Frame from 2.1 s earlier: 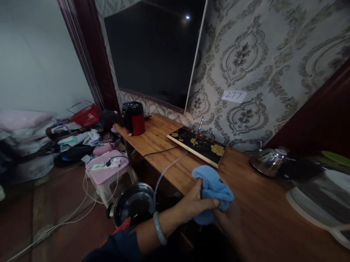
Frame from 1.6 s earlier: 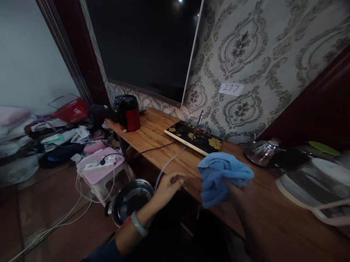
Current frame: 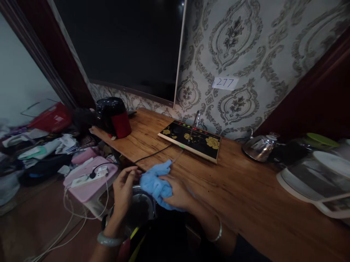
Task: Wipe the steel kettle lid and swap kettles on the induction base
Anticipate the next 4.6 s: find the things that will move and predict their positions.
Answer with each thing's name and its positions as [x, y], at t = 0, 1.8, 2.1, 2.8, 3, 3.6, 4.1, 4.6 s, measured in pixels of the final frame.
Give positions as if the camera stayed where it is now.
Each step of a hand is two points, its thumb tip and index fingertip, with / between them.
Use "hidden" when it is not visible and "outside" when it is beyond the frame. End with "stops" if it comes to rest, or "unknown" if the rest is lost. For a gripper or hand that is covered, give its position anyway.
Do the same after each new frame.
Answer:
blue cloth: [157, 185] [196, 180] [194, 179] [150, 139] [146, 139] stops
red and black electric kettle: [114, 119] [116, 123] [113, 130] [103, 160] [134, 174] [197, 178] [215, 178] [218, 175]
round black and steel kettle lid: [110, 102] [110, 105] [106, 108] [86, 128] [127, 147] [202, 154] [223, 155] [226, 151]
left hand: [136, 171]/[137, 168] [109, 120]/[102, 121] unknown
right hand: [163, 196]/[154, 181] [200, 195]/[196, 185] [197, 188]/[195, 183] [157, 144]/[155, 135] [166, 167]/[160, 150] [226, 176]/[225, 156] [236, 171]/[237, 152] [244, 165]/[241, 151]

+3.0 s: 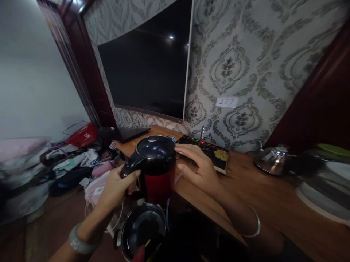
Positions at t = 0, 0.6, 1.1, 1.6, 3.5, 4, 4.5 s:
red and black electric kettle: [157, 169] [205, 178] [222, 180] [224, 177] [220, 180] [219, 179] [206, 168]
round black and steel kettle lid: [156, 147] [207, 156] [225, 159] [227, 156] hidden hidden [146, 145]
left hand: [140, 171]/[130, 183] [197, 178]/[189, 182] [218, 181]/[210, 186] [222, 179]/[211, 184] unknown
right hand: [179, 164]/[175, 152] [229, 176]/[226, 160] [238, 173]/[238, 158] [244, 167]/[240, 156] [244, 201]/[240, 202] [221, 202]/[235, 189] [212, 186]/[222, 172]

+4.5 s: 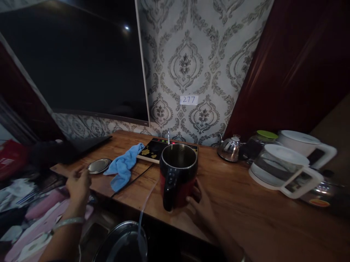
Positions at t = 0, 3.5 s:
red and black electric kettle: [178, 175] [171, 167]
left hand: [92, 166]/[89, 168] [172, 183]/[163, 168]
right hand: [186, 196]/[193, 176] [201, 178]/[198, 173]

